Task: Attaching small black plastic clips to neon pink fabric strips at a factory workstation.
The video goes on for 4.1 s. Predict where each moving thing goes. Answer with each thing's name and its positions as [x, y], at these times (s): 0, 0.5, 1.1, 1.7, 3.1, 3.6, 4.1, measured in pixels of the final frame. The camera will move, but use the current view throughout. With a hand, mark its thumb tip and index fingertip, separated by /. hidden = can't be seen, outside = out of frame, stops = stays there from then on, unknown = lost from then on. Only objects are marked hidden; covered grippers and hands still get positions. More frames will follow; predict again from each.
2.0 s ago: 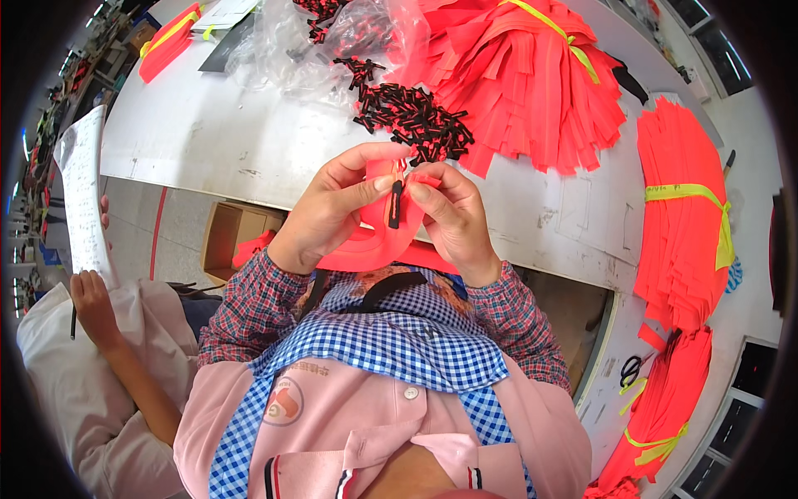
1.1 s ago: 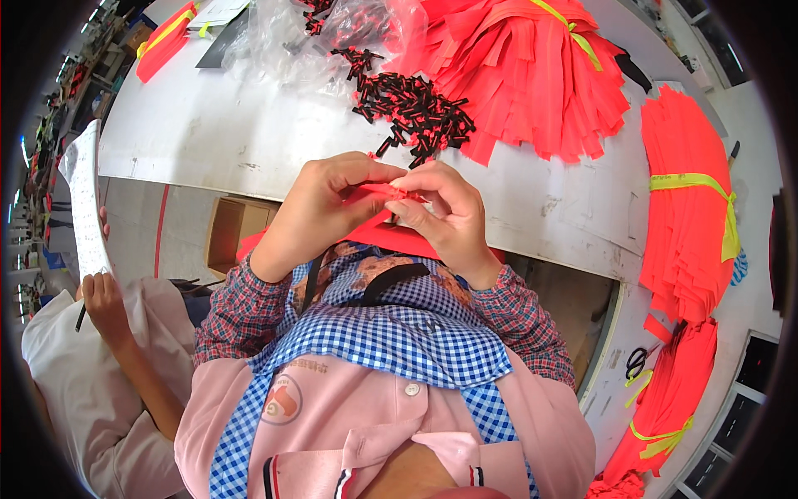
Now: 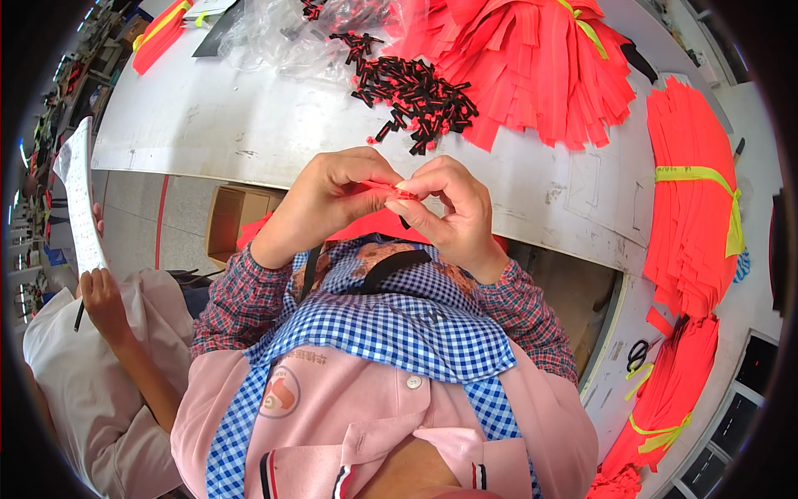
neon pink zipper strip: [380, 206] [389, 203] [392, 210] [473, 198] [375, 225] [397, 226] [386, 219]
black zipper pull clip: [405, 210] [411, 217] [425, 199] [445, 227] hidden hidden hidden
left hand: [391, 200]/[401, 189] [397, 197]/[406, 185] [437, 184]/[424, 180] [383, 233]/[391, 223] [385, 201]/[397, 184] [391, 216]/[398, 196] [382, 222]/[390, 205]
right hand: [393, 206]/[407, 192] [402, 201]/[412, 190] [455, 166]/[449, 164] [672, 175]/[662, 160] [399, 200]/[402, 200] [401, 187]/[393, 203] [377, 137]/[379, 135]

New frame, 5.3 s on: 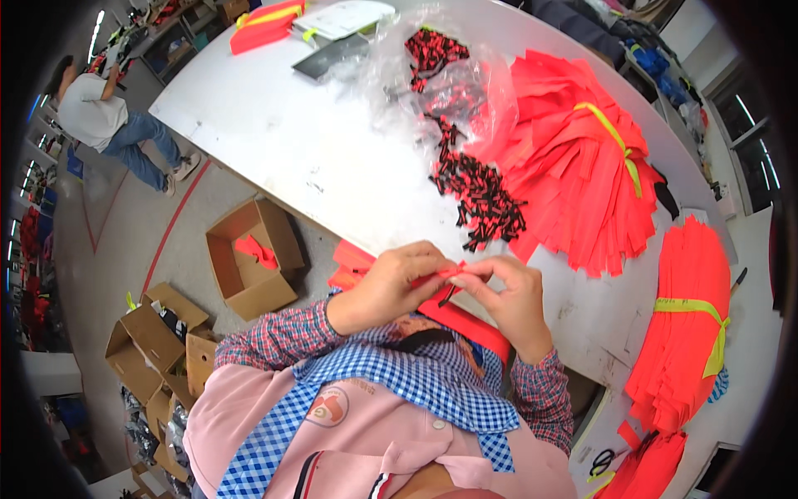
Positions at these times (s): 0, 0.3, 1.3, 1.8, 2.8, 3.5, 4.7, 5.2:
neon pink zipper strip: [436, 284] [443, 284] [414, 286] [409, 295] [423, 293] [426, 297] [444, 298] [522, 283]
black zipper pull clip: [449, 293] [454, 280] [430, 234] [430, 245] [425, 288] [431, 292] [483, 308] [438, 328]
left hand: [442, 282]/[454, 269] [445, 284]/[457, 272] [447, 257]/[464, 234] [439, 271]/[459, 259] [433, 293]/[460, 277] [438, 290]/[462, 282] [463, 302]/[472, 288] [435, 313]/[439, 303]
right hand: [459, 279]/[470, 272] [457, 277]/[468, 271] [468, 262]/[461, 259] [458, 276]/[450, 276] [450, 297]/[466, 282] [456, 301]/[466, 285] [474, 289]/[476, 276] [636, 264]/[622, 250]

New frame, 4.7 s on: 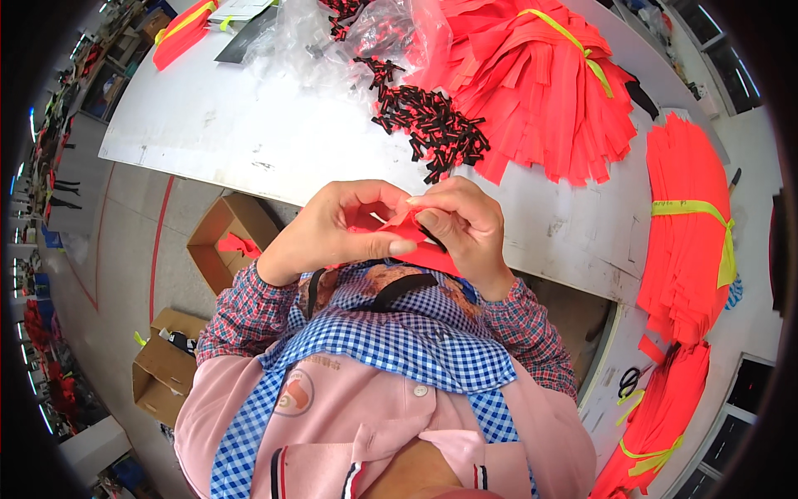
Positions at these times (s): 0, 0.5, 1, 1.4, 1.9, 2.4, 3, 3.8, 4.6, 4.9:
neon pink zipper strip: [401, 235] [483, 201] [456, 263] [369, 233] stops
black zipper pull clip: [430, 235] [400, 265] hidden hidden hidden hidden hidden hidden hidden hidden
open cardboard box: [233, 242] [233, 242] [233, 242] [233, 242] [222, 245] [250, 246] [298, 257] [231, 266] stops
neon pink zipper strip: hidden hidden hidden hidden hidden hidden hidden hidden [527, 94] [475, 114]
left hand: [404, 234]/[414, 216] [393, 251]/[397, 240] [366, 246]/[368, 227] [277, 203]/[278, 201] [273, 270]/[269, 271] [294, 256]/[280, 257] [354, 236]/[350, 233] [174, 411]/[168, 411] [415, 213]/[430, 186] [442, 159]/[452, 112]
right hand: [414, 217]/[415, 203] [602, 159]/[584, 147] [589, 275]/[582, 271] [503, 257]/[507, 247] [318, 212]/[307, 198] [313, 235]/[298, 210] [310, 235]/[296, 214] [381, 195]/[371, 180] [517, 97]/[525, 104] [472, 128]/[479, 147]

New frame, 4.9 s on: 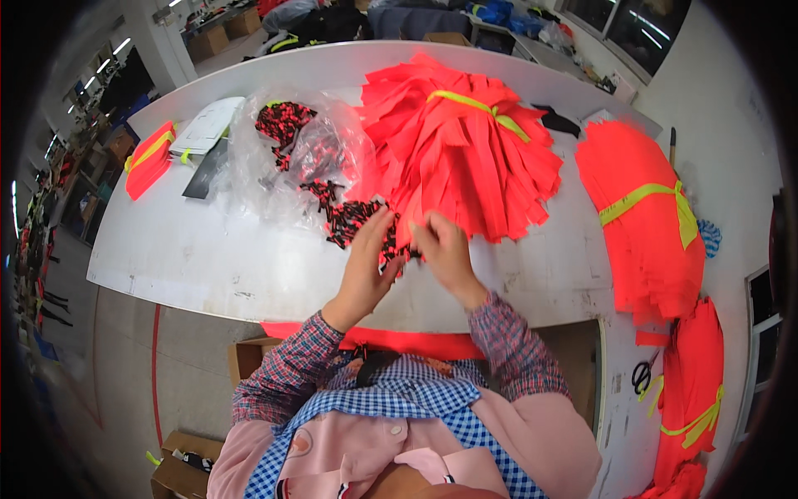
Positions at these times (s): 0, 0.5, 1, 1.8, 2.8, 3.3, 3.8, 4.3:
neon pink zipper strip: [414, 212] [237, 135] [266, 321] [350, 345] [334, 323] [347, 316] [358, 328] [360, 321]
black zipper pull clip: hidden hidden hidden hidden [397, 274] [401, 293] [376, 314] [373, 308]
left hand: [398, 258]/[395, 219] [131, 188]/[136, 176] [250, 285]/[248, 247] [352, 309]/[348, 303] [326, 312]/[327, 300] [341, 306]/[344, 290] [357, 316]/[361, 299] [363, 314]/[363, 298]
right hand: [415, 224]/[425, 238] [401, 273]/[403, 269] [339, 293]/[339, 267] [356, 310]/[362, 310] [401, 276]/[412, 273] [412, 292]/[399, 284] [384, 309]/[371, 278] [383, 304]/[370, 282]

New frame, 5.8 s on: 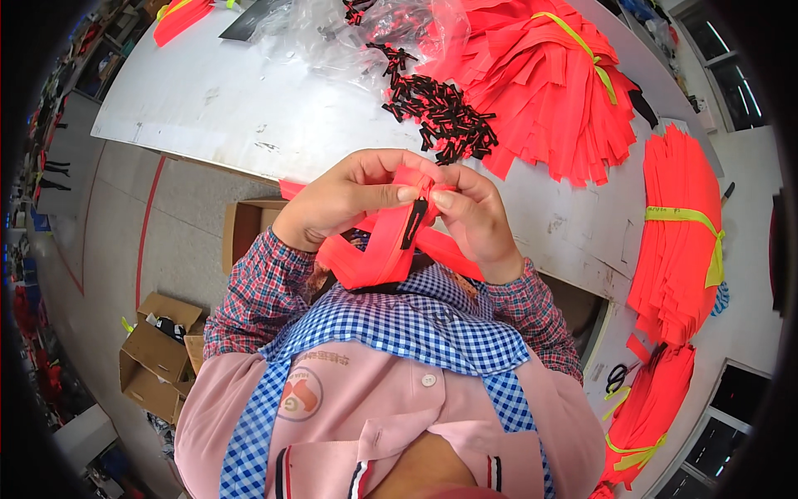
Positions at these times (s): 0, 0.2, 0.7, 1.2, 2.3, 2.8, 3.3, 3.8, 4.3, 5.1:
neon pink zipper strip: [384, 249] [384, 248] [405, 214] [401, 228] [400, 225] [389, 207] [426, 199] [470, 168] [220, 190] [399, 217]
black zipper pull clip: [414, 222] [410, 221] [413, 192] [386, 217] [385, 183] [379, 179] [451, 182] [365, 189] [301, 198] hidden
left hand: [414, 193]/[436, 173] [412, 193]/[437, 174] [406, 206]/[422, 190] [407, 224]/[425, 203] [409, 201]/[418, 191] [405, 182]/[412, 173] [440, 217]/[443, 200] [304, 228]/[308, 216] [68, 209]/[68, 201] [412, 199]/[432, 181]
right hand: [441, 191]/[429, 189] [435, 194]/[423, 194] [425, 214]/[428, 191] [415, 221]/[425, 203] [413, 199]/[427, 191] [420, 177]/[418, 167] [483, 151]/[471, 154] [648, 164]/[637, 150] [431, 156]/[423, 156] [428, 199]/[433, 198]

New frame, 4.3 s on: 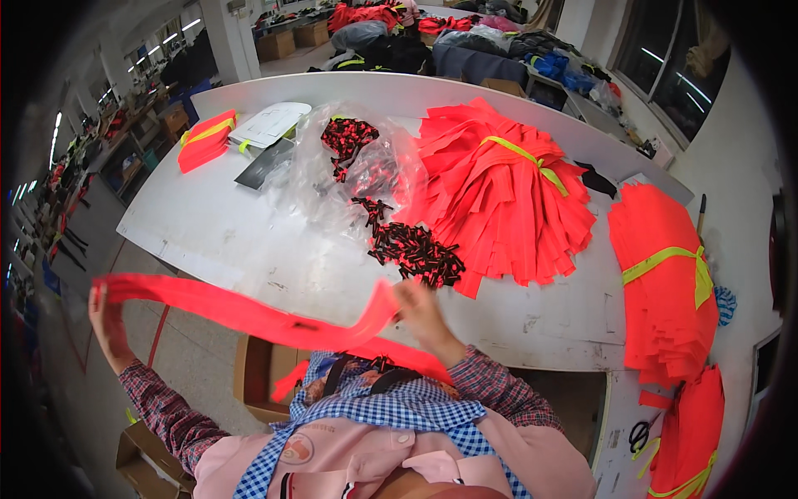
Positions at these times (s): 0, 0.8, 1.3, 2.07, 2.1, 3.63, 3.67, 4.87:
neon pink zipper strip: [243, 312] [376, 334] [392, 337] [366, 296] [367, 297] [381, 300] [381, 300] [369, 323]
black zipper pull clip: hidden hidden hidden hidden hidden [412, 288] [415, 303] [378, 318]
left hand: [107, 286]/[107, 279] [384, 320]/[397, 305] [394, 317]/[401, 301] [357, 294]/[368, 277] [358, 294]/[369, 277] [378, 296]/[387, 278] [379, 297]/[388, 279] [376, 303]/[390, 277]
right hand: [402, 288]/[398, 290] [397, 319]/[401, 318] [404, 304]/[398, 312] [685, 410]/[628, 423] [679, 416]/[627, 422] [405, 294]/[406, 281] [400, 295]/[403, 280] [398, 303]/[395, 305]

